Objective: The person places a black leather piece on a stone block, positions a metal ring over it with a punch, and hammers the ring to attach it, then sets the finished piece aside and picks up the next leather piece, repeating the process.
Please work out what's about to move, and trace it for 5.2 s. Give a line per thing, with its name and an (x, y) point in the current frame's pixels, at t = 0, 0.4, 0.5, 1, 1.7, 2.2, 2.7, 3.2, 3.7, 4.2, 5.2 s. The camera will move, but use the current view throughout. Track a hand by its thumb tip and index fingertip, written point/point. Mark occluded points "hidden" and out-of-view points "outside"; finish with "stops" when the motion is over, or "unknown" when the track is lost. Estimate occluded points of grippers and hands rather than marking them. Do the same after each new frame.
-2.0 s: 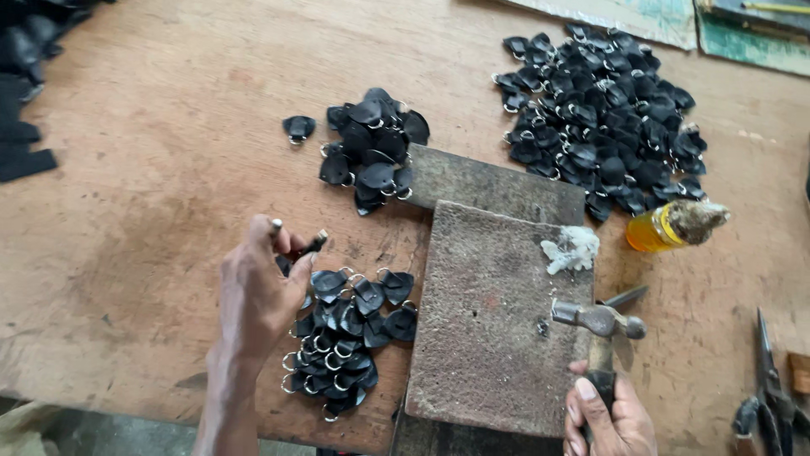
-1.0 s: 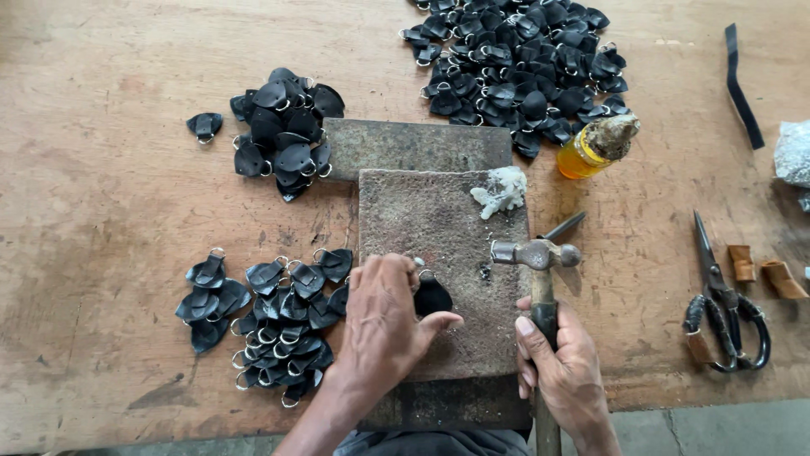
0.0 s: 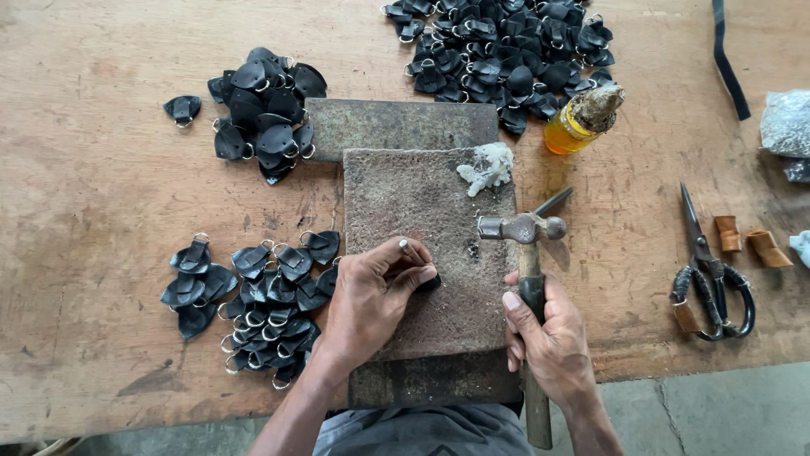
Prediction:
ball-peen hammer: (529, 269) (530, 269) (530, 269) (559, 312) (797, 449) (528, 291) (496, 315) (525, 328) (525, 328) (529, 325) (535, 296)
metal punch rod: (410, 252) (422, 255) (422, 253) (431, 261) (453, 267) (414, 252) (379, 272) (395, 253) (404, 260) (414, 269) (395, 245)
left hand: (431, 274)/(431, 268) (440, 275)/(434, 269) (441, 274)/(432, 270) (447, 272)/(430, 276) (451, 275)/(449, 267) (438, 262)/(428, 264) (406, 282)/(395, 283) (416, 276)/(409, 267) (421, 280)/(415, 271) (426, 285)/(417, 277) (419, 261)/(402, 262)
right hand: (508, 298)/(507, 283) (510, 297)/(507, 283) (511, 296)/(507, 282) (543, 342)/(532, 312) outside (516, 321)/(509, 306) (489, 339)/(489, 323) (517, 353)/(513, 335) (517, 351)/(516, 338) (522, 351)/(519, 336) (523, 339)/(512, 323)

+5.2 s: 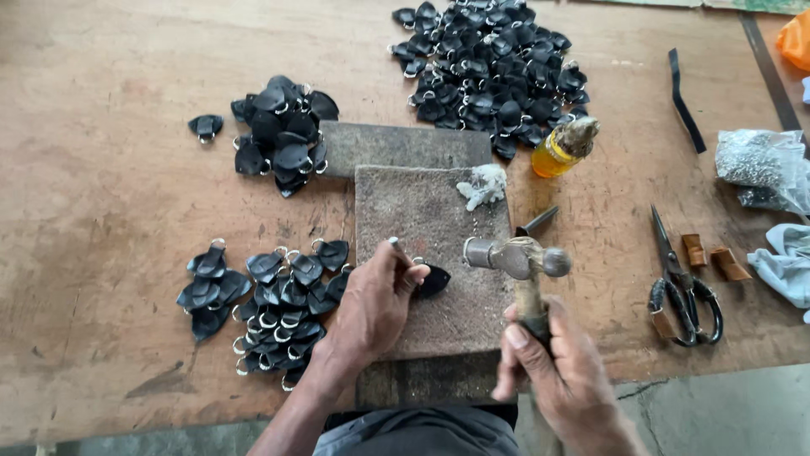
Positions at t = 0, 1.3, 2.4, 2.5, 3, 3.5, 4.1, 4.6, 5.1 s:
ball-peen hammer: (529, 300) (521, 286) (512, 295) (512, 296) (512, 299) (512, 299) (516, 293) (594, 300) (661, 370)
metal punch rod: (401, 253) (392, 242) (403, 242) (402, 238) (413, 249) (404, 239) (420, 249) (429, 246) (431, 249)
black leather tab with ring: (432, 280) (420, 269) (420, 273) (419, 272) (424, 279) stops
left hand: (423, 268)/(407, 270) (409, 265)/(408, 257) (417, 261)/(413, 256) (416, 261)/(413, 255) (418, 266)/(414, 264) (419, 258)/(410, 253) (420, 263)/(417, 262) (418, 261)/(424, 261) (422, 267)/(424, 261)
right hand: (519, 339)/(508, 326) (518, 304)/(500, 300) (509, 314)/(496, 309) (509, 315)/(496, 309) (510, 318)/(498, 312) (509, 317)/(496, 311) (520, 316)/(505, 309) (578, 319)/(562, 298) (775, 353)/(736, 299)

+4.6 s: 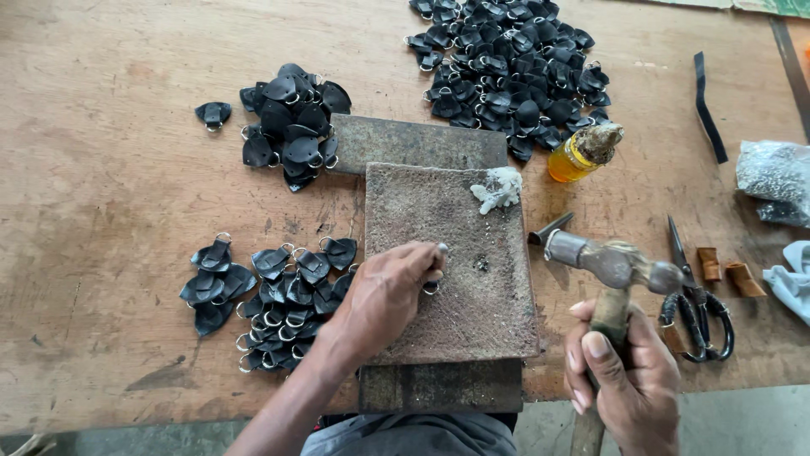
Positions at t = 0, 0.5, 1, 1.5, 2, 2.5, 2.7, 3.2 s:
ball-peen hammer: (610, 317) (688, 406) (694, 296) (563, 274) (515, 267) (542, 259) (595, 248) (527, 270)
metal punch rod: (440, 251) (442, 254) (445, 252) (450, 255) (441, 256) (446, 253) (438, 254) (416, 250)
right hand: (592, 335)/(576, 312) outside/(778, 338) (676, 336)/(661, 300) (571, 293)/(558, 269) (546, 295)/(548, 294) (556, 295)/(559, 293) (574, 299)/(565, 290) (518, 303)/(511, 301)

